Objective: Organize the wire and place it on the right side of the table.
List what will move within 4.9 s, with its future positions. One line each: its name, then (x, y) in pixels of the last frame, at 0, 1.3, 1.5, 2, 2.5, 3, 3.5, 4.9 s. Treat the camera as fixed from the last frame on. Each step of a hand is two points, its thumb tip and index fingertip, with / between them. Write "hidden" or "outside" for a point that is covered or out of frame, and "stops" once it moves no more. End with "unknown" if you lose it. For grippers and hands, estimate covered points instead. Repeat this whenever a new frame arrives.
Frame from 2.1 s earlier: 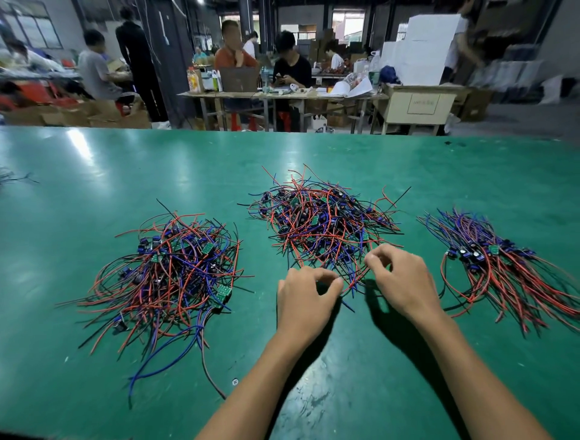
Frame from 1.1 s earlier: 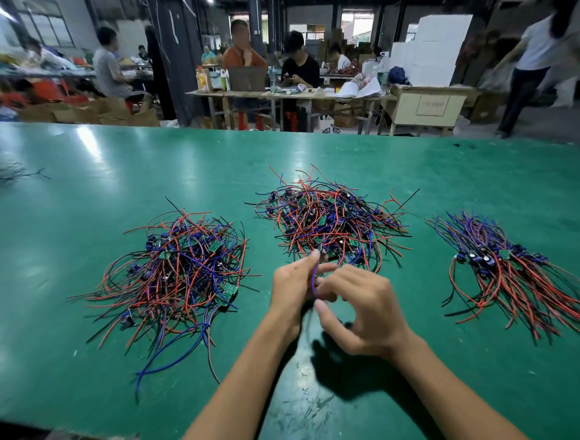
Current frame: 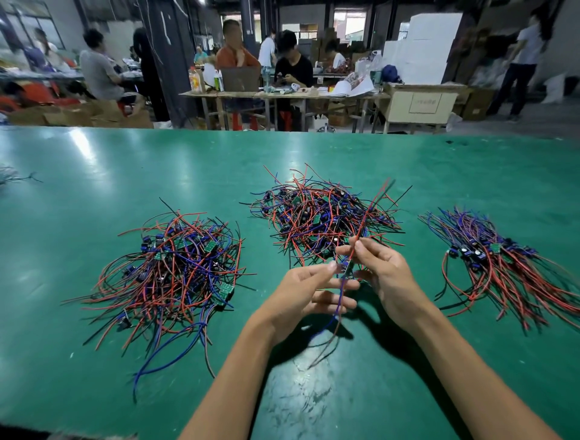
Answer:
small green circuit board with red, black and blue wires: (347, 267) (330, 278) (330, 285) (343, 319) (303, 251) (365, 250) (334, 283) (351, 262)
left hand: (340, 265)/(350, 271) (333, 266)/(344, 269) (335, 270)/(344, 276) (359, 305)/(363, 312) (299, 243)/(305, 238) (312, 249)/(313, 244) (335, 268)/(342, 271) (330, 273)/(331, 273)
right hand: (354, 243)/(343, 244) (331, 256)/(318, 258) (331, 259)/(318, 264) (377, 243)/(363, 243) (317, 265)/(322, 256) (366, 238)/(359, 242) (335, 257)/(319, 265) (374, 241)/(363, 242)

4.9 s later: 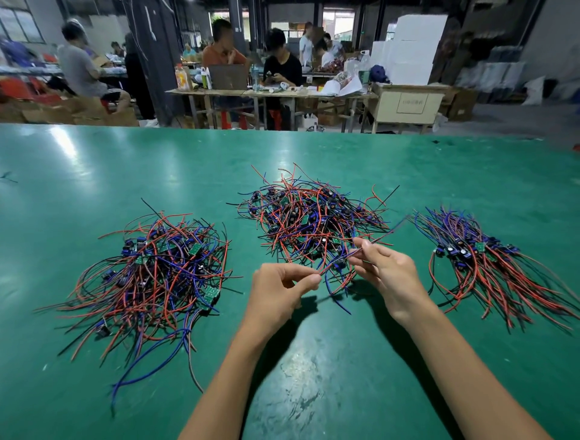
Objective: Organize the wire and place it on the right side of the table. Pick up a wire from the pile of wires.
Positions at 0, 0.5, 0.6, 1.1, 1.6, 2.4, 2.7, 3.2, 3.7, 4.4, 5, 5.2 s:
small green circuit board with red, black and blue wires: (339, 263) (346, 258) (369, 254) (473, 243) hidden hidden hidden hidden hidden hidden hidden hidden
small green circuit board with red, black and blue wires: hidden hidden hidden hidden (338, 243) (316, 258) (331, 248) (343, 251) (320, 257) hidden hidden hidden
left hand: (318, 274)/(319, 274) (323, 271)/(320, 263) (327, 272)/(323, 265) (303, 262)/(311, 269) (304, 261)/(312, 270) (298, 251)/(313, 248) (327, 268)/(342, 272) (311, 246)/(328, 256) (315, 253)/(323, 284) (169, 237)/(110, 220) (346, 272)/(331, 237) (354, 270)/(348, 261)
right hand: (362, 242)/(351, 242) (376, 233)/(365, 236) (399, 225)/(384, 227) (445, 236)/(465, 230) (350, 244)/(354, 246) (328, 246)/(316, 275) (335, 231)/(312, 240) (342, 234)/(327, 227) (326, 236)/(308, 241) (328, 268)/(333, 272) (387, 212)/(377, 215) (391, 208)/(382, 208)

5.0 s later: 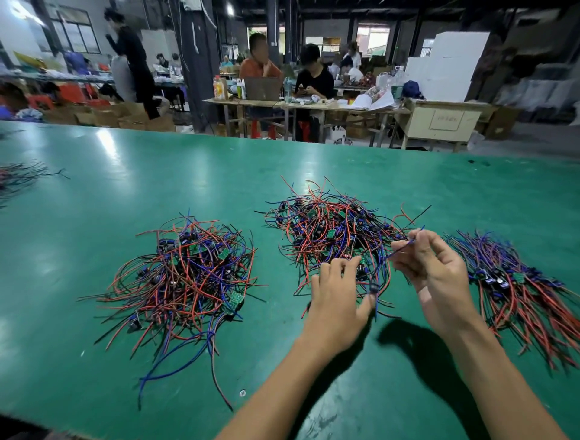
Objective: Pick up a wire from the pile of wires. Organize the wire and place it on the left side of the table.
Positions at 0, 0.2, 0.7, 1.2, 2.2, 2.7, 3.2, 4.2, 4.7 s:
small green circuit board with red, black and blue wires: (373, 287) (372, 286) (366, 282) (318, 226) hidden hidden hidden hidden hidden
small green circuit board with red, black and blue wires: hidden hidden hidden (362, 273) (370, 264) (349, 275) (350, 282) (349, 269) (348, 264)
loose blue wire: hidden hidden hidden (345, 320) (345, 320) (345, 320) (337, 319) (329, 346) (322, 368)
left hand: (372, 291)/(358, 254) (380, 290)/(375, 280) (374, 291)/(368, 297) (323, 236)/(320, 244) (341, 296)/(340, 294) (342, 274)/(354, 299) (340, 283)/(344, 290) (336, 276)/(345, 283) (333, 265)/(350, 282)
right hand: (420, 234)/(410, 236) (424, 230)/(415, 230) (367, 261)/(357, 273) (372, 262)/(366, 269) (386, 282)/(378, 268) (344, 315)/(349, 302) (351, 274)/(353, 300) (336, 293)/(354, 315) (374, 250)/(361, 255)

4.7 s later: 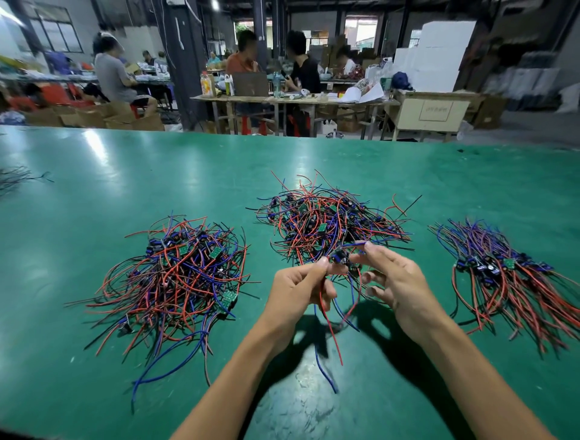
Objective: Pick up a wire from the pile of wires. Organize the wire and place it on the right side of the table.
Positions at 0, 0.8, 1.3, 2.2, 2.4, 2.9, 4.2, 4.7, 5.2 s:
small green circuit board with red, black and blue wires: (340, 258) (334, 299) (334, 312) (301, 264) (309, 265) (366, 246) (322, 300) (334, 311) (349, 323)
left hand: (325, 259)/(342, 275) (340, 280)/(350, 293) (347, 292)/(356, 305) (297, 248)/(310, 249) (304, 251)/(317, 258) (304, 247)/(310, 252) (336, 279)/(345, 289) (341, 287)/(350, 297) (358, 308)/(366, 317)
right hand: (365, 242)/(352, 248) (336, 268)/(326, 274) (356, 265)/(340, 267) (311, 292)/(320, 279) (316, 280)/(322, 273) (377, 242)/(374, 249) (333, 267)/(318, 271) (348, 263)/(334, 262) (390, 254)/(384, 246)

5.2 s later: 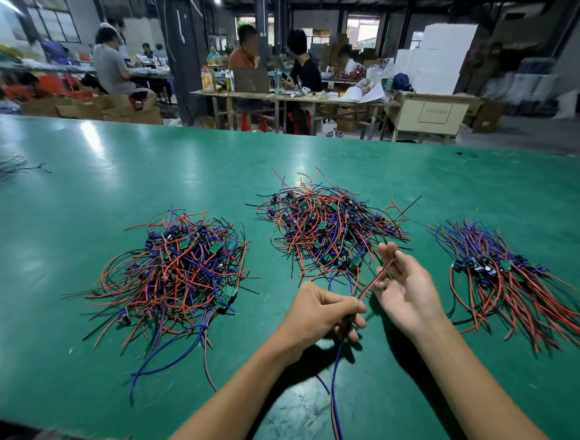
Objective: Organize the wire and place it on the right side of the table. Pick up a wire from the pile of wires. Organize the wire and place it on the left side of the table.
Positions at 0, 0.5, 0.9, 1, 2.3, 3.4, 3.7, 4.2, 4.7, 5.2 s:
small green circuit board with red, black and blue wires: (348, 319) (337, 292) (353, 268) (356, 265) (415, 225) hidden hidden hidden hidden hidden
small green circuit board with red, black and blue wires: hidden hidden hidden hidden hidden hidden hidden (361, 291) (359, 284) (360, 254)
left hand: (357, 305)/(366, 314) (338, 271)/(355, 286) (343, 284)/(345, 267) (343, 278)/(341, 260) (328, 268)/(329, 269) (326, 286)/(319, 291) (300, 257)/(298, 264) (276, 229)/(282, 239) (206, 244)/(210, 229) (361, 284)/(349, 246)
right hand: (389, 253)/(384, 245) (350, 262)/(340, 260) (375, 248)/(367, 242) (378, 248)/(370, 237) (426, 228)/(431, 223) (344, 290)/(348, 290) (342, 288)/(344, 272) (334, 290)/(332, 290) (344, 285)/(346, 290) (399, 245)/(395, 251)

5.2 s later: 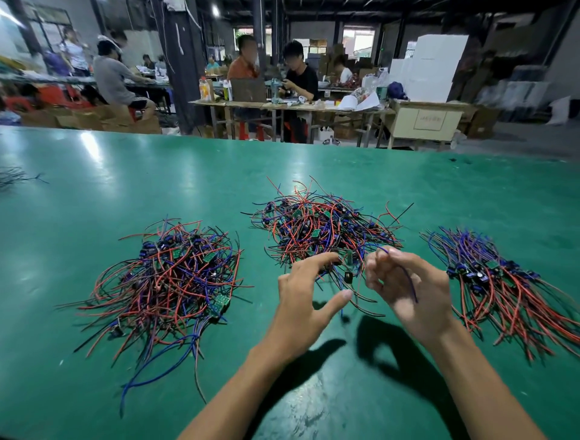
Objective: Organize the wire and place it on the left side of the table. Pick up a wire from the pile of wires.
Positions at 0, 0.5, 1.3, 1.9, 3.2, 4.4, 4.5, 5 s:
small green circuit board with red, black and blue wires: (349, 263) (353, 272) (182, 255) hidden hidden hidden hidden hidden
small green circuit board with red, black and blue wires: hidden hidden (357, 305) (303, 287) (192, 246) stops
small green circuit board with red, black and blue wires: hidden hidden hidden hidden (375, 280) (317, 281) (316, 285) (339, 277)
left hand: (351, 292)/(339, 255) (331, 280)/(340, 282) (212, 262)/(180, 250) (301, 289)/(315, 263) (290, 274)/(298, 267) (309, 282)/(308, 264) (313, 285)/(314, 268) (281, 261)/(280, 250)
right hand: (386, 253)/(383, 259) (401, 238)/(388, 246) (350, 277)/(356, 287) (330, 287)/(328, 289) (360, 265)/(363, 276) (319, 293)/(322, 294) (319, 295)/(320, 297) (345, 275)/(338, 287)

